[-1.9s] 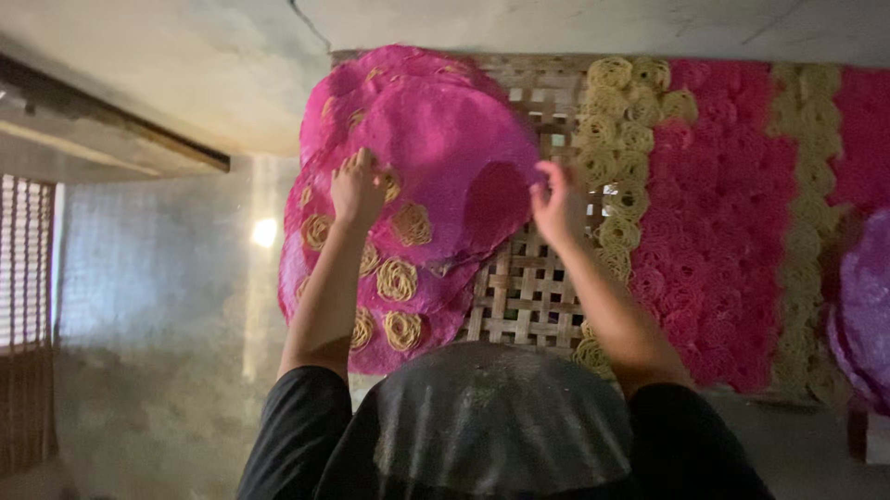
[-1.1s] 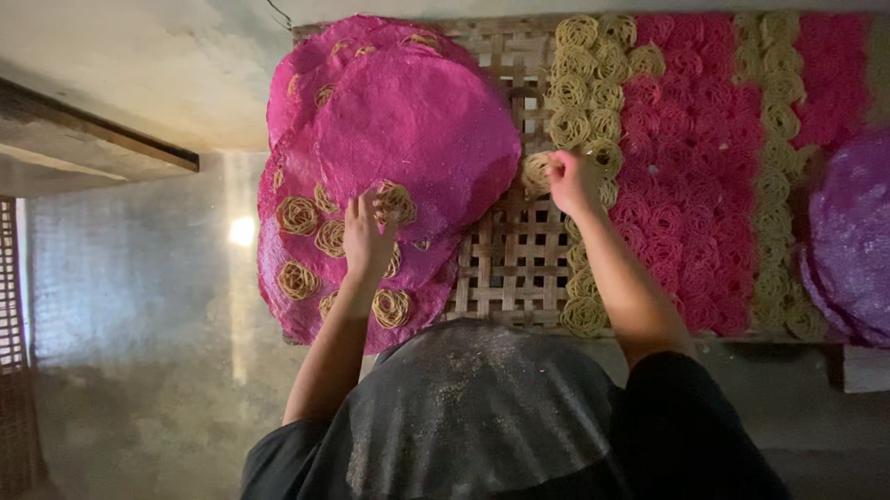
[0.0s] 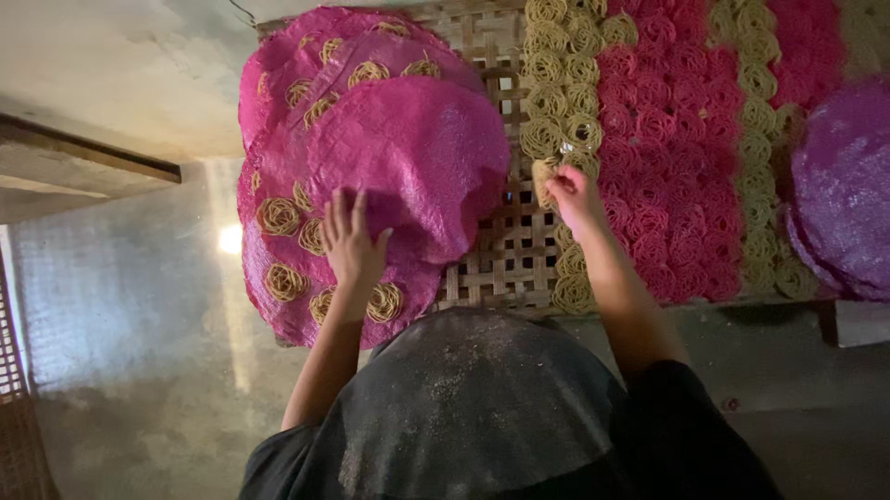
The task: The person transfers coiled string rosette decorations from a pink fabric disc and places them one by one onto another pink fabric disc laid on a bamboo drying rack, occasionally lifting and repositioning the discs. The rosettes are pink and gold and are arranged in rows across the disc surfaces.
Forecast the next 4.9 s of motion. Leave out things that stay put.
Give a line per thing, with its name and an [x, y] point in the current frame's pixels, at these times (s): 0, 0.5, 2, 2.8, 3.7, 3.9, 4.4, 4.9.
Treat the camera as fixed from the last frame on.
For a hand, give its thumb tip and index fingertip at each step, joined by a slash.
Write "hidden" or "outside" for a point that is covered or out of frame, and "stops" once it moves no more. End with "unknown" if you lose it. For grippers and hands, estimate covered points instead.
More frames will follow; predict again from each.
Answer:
pink fabric disc: [407, 167] [405, 171] [829, 199] [822, 214] stops
gold coiled rosette: hidden hidden [414, 159] [525, 211] [540, 199] stops
gold coiled rosette: hidden hidden [359, 194] [380, 192] [524, 237] [534, 231] stops
gold coiled rosette: hidden hidden [335, 165] [335, 165] [342, 156] [341, 158] [498, 275] [534, 262]
left hand: [390, 230]/[357, 191] [350, 227]/[307, 200] [407, 162]/[394, 143] [379, 203]/[365, 168] [345, 160]/[323, 133] [338, 150]/[330, 138] [447, 219]/[446, 198] [374, 115]/[363, 101]
right hand: [543, 183]/[543, 178] [547, 166]/[559, 146] [826, 211]/[845, 215] [528, 201]/[531, 181] [533, 241]/[534, 221] [544, 227]/[553, 208] [509, 274]/[510, 255] [542, 261]/[567, 234]

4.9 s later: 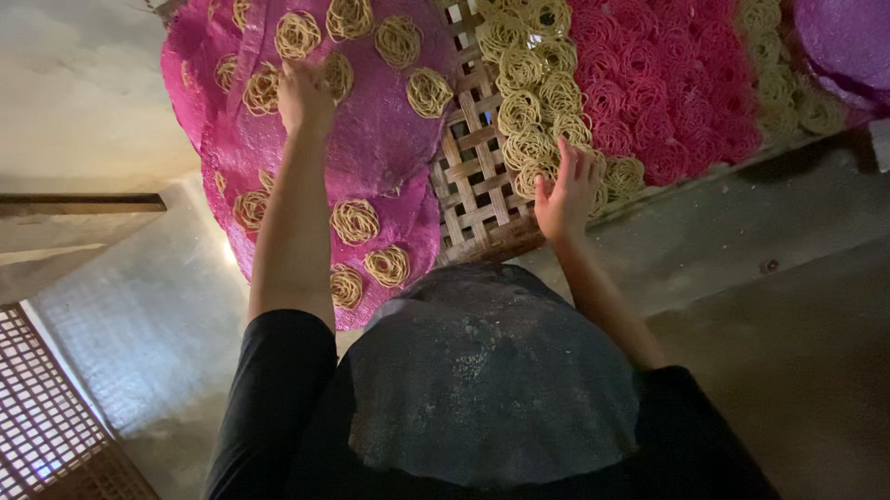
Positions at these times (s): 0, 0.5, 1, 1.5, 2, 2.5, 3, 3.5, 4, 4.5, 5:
pink fabric disc: [348, 94] [348, 94] [348, 94] [348, 99] [346, 100] [352, 105] [354, 105] [354, 105] [354, 105] [363, 107] [368, 93]
gold coiled rosette: [331, 76] [524, 198] [554, 209] [550, 208] [550, 208] [550, 208] [550, 208] [550, 208] [550, 208] hidden hidden
gold coiled rosette: [428, 92] [428, 92] [428, 92] [423, 89] outside outside stops
gold coiled rosette: [349, 17] [349, 17] [349, 17] [349, 17] [349, 17] [349, 17] outside outside stops
gold coiled rosette: [296, 36] [296, 36] [296, 36] [296, 36] [296, 36] [296, 36] [296, 36] [313, 53] [426, 43] outside outside
gold coiled rosette: [263, 89] [263, 89] [263, 89] [263, 89] [263, 89] [263, 89] [263, 89] [263, 89] [263, 89] [263, 89] [332, 55]
left hand: [320, 74]/[304, 63] [472, 210]/[468, 179] [421, 198]/[412, 174] [373, 203]/[357, 172] [379, 205]/[357, 181] [356, 198]/[342, 181] [321, 145]/[306, 130] [309, 64]/[281, 51] [385, 81]/[355, 60] [292, 151]/[267, 147] [307, 128]/[310, 124]
right hand: [541, 177]/[560, 140] [528, 194]/[521, 182] [550, 209]/[558, 178] [431, 107]/[433, 105] outside outside outside outside [429, 36]/[424, 37] [448, 5]/outside [341, 44]/[325, 46]

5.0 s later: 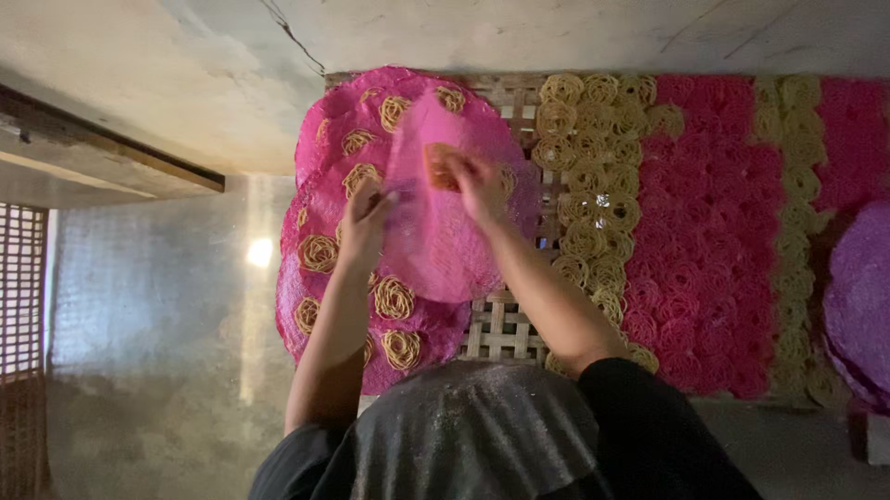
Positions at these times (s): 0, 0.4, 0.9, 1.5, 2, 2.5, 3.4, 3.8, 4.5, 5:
pink fabric disc: [452, 197] [406, 226] [408, 224] [408, 224] [408, 224] [571, 193] [855, 310] [801, 340] stops
gold coiled rosette: [442, 167] [536, 184] [546, 178] [546, 178] [546, 178] hidden hidden hidden hidden hidden
gold coiled rosette: [502, 181] [502, 181] [459, 198] [531, 216] hidden hidden [544, 210] stops
gold coiled rosette: hidden hidden hidden hidden hidden [426, 262] [426, 262] [441, 219] [543, 234] [546, 235]
gold coiled rosette: hidden hidden hidden hidden hidden [408, 182] [408, 182] [408, 182] [417, 181] [490, 275]
left hand: [390, 201]/[393, 200] [325, 244]/[309, 236] [442, 262]/[427, 223] [440, 261]/[427, 222] [434, 268]/[422, 232] [407, 260]/[406, 238] [422, 216]/[413, 188] [459, 215]/[453, 211] [410, 177]/[395, 153] [478, 280]/[474, 247]
right hand: [451, 158]/[436, 151] [544, 177]/[549, 174] [455, 213]/[458, 201] [538, 205]/[539, 199] [514, 196]/[525, 187] [673, 172]/[675, 177] [819, 289]/[832, 285] [520, 249]/[506, 247] [549, 222]/[559, 201] [509, 269]/[496, 261]

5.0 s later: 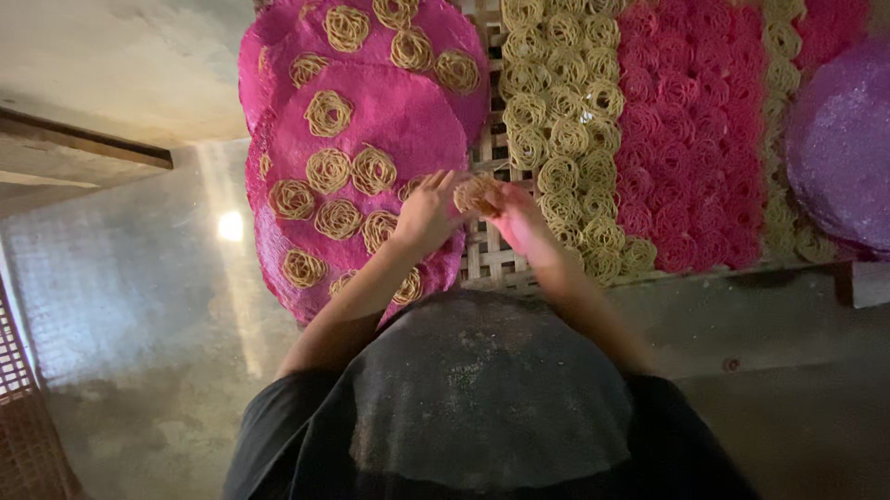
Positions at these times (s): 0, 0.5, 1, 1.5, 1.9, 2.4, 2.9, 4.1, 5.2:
pink fabric disc: [367, 164] [367, 164] [367, 164] [367, 164] [367, 164] [367, 164] [367, 164] [390, 190] [398, 177]
gold coiled rosette: [477, 196] [522, 177] [525, 176] [525, 176] [525, 176] [525, 176] [525, 176] hidden hidden
gold coiled rosette: [413, 190] [427, 198] [494, 228] [525, 210] [527, 209] [527, 209] [527, 209] hidden hidden
gold coiled rosette: [373, 169] [373, 169] [373, 169] [375, 168] [465, 246] [526, 242] [526, 238] hidden hidden
gold coiled rosette: [382, 231] [382, 231] [382, 231] [382, 231] [382, 231] [387, 234] [502, 275] hidden hidden
gold coiled rosette: [328, 112] [328, 112] [328, 112] [328, 112] [328, 112] [328, 112] [328, 112] [330, 106] outside
left hand: [465, 206]/[455, 172] [418, 183]/[411, 170] [423, 194]/[411, 170] [367, 156]/[359, 150] [441, 255]/[438, 226] [381, 226]/[379, 213] [461, 277]/[462, 252] [309, 170]/[293, 154] [332, 157]/[313, 144]
right hand: [495, 189]/[479, 184] [530, 175]/[540, 149] [504, 222]/[499, 219] [521, 204]/[532, 183] [485, 233]/[472, 234] [532, 240]/[544, 218] [512, 277]/[506, 277] [350, 99]/[351, 102] [468, 134]/[471, 105]

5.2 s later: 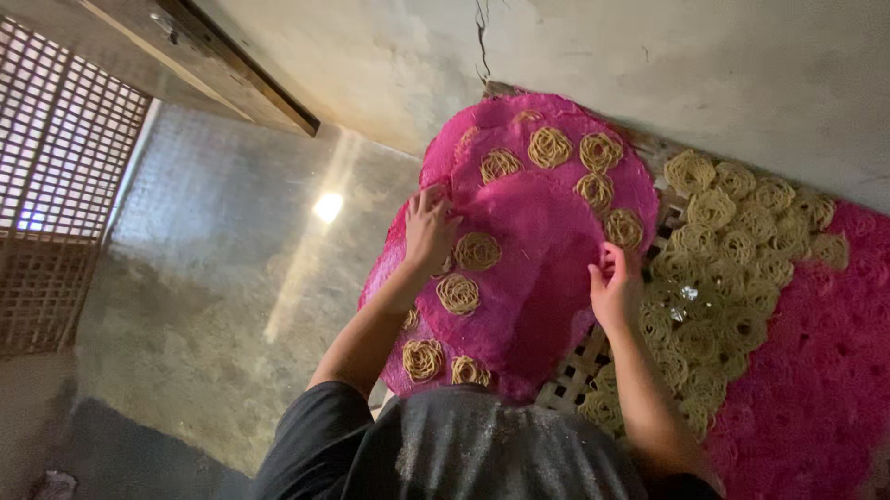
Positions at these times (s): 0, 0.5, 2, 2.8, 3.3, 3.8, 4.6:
pink fabric disc: [512, 275] [548, 203] [492, 264] stops
gold coiled rosette: [477, 251] [477, 251] [451, 246] [671, 202] [672, 193] [670, 205] [666, 227]
gold coiled rosette: [431, 268] [431, 268] [418, 256] [366, 236] [445, 230] [476, 241] [679, 258]
left hand: [461, 220]/[453, 201] [482, 163]/[459, 138] [427, 254]/[416, 237] [346, 228]/[349, 227] [426, 223]/[426, 222] [480, 241]/[477, 231] [429, 283]/[434, 263]
right hand: [587, 265]/[604, 243] [641, 199]/[673, 190] [460, 244]/[458, 244] [674, 182]/[682, 184] [674, 174]/[678, 175] [653, 177]/[675, 156] [683, 244]/[699, 238]

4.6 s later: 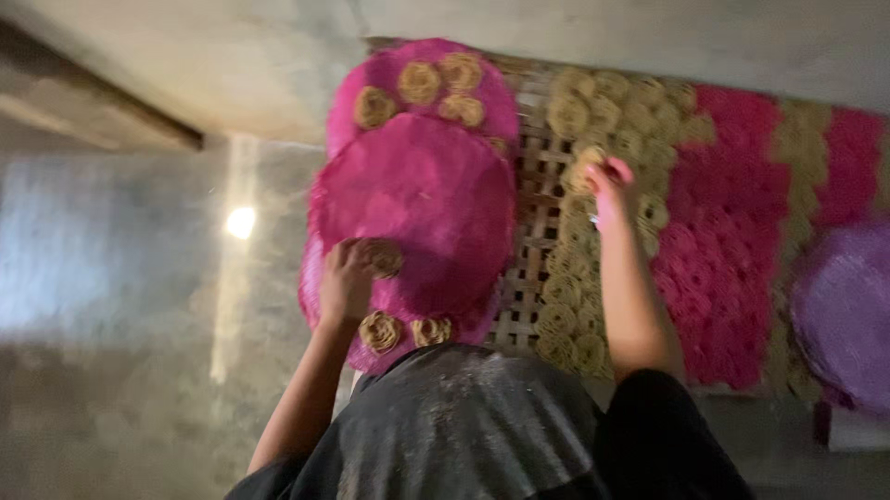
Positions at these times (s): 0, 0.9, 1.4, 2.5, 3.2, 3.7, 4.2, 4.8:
pink fabric disc: [414, 215] [437, 212] [428, 224] [684, 208] [885, 314] [844, 324] stops
gold coiled rosette: [381, 257] [437, 257] [556, 178] hidden hidden [553, 165] stops
gold coiled rosette: hidden hidden hidden [448, 180] [448, 180] [441, 177] [486, 193] [535, 192]
left hand: [369, 261]/[368, 239] [444, 266]/[432, 244] [396, 282]/[383, 238] [456, 222]/[455, 190] [433, 233]/[428, 208] [431, 183]/[412, 164] [485, 207]/[476, 187] [479, 207]/[475, 182]
right hand: [588, 160]/[599, 151] [451, 253]/[441, 260] [550, 180]/[551, 178] [686, 238]/[693, 226] outside/[876, 357] [616, 232]/[631, 220] [499, 190]/[486, 198] [539, 182]/[548, 185]

